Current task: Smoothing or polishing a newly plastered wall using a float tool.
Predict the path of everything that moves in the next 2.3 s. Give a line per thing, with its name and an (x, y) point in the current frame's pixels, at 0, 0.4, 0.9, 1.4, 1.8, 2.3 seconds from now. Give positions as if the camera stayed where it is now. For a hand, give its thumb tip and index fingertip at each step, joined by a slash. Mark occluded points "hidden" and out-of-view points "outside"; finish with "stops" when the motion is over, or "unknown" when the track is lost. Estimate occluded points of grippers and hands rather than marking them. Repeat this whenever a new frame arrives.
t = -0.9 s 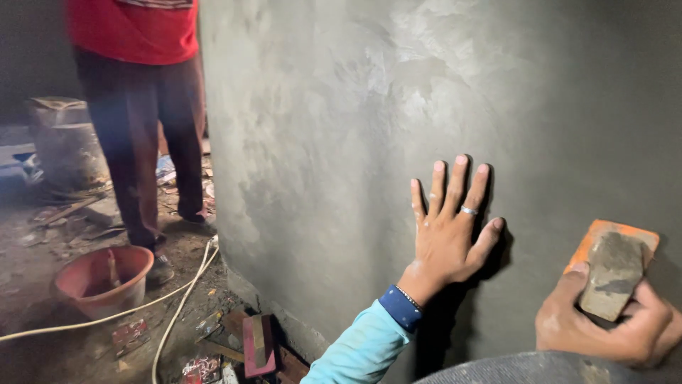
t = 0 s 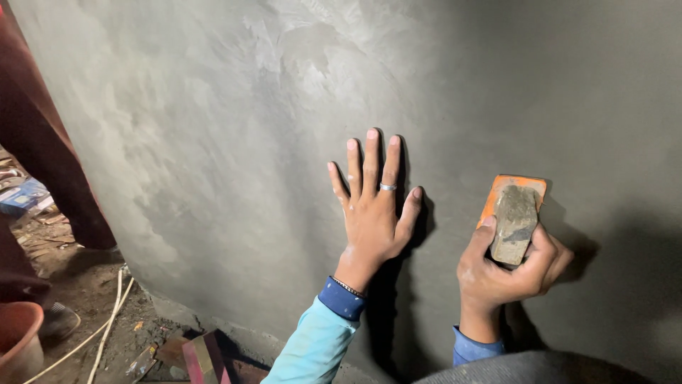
orange plastering float with wooden handle: (514, 219) (515, 224) (516, 231) (511, 233) (487, 229) (471, 229)
left hand: (418, 188)/(393, 138) (422, 191)/(398, 141) (426, 197)/(400, 148) (435, 206)/(395, 156) (425, 206)/(381, 159) (415, 212)/(361, 169)
right hand: (490, 220)/(516, 221) (498, 223)/(530, 223) (500, 230)/(535, 229) (498, 235)/(533, 229) (470, 235)/(501, 229) (461, 235)/(492, 230)

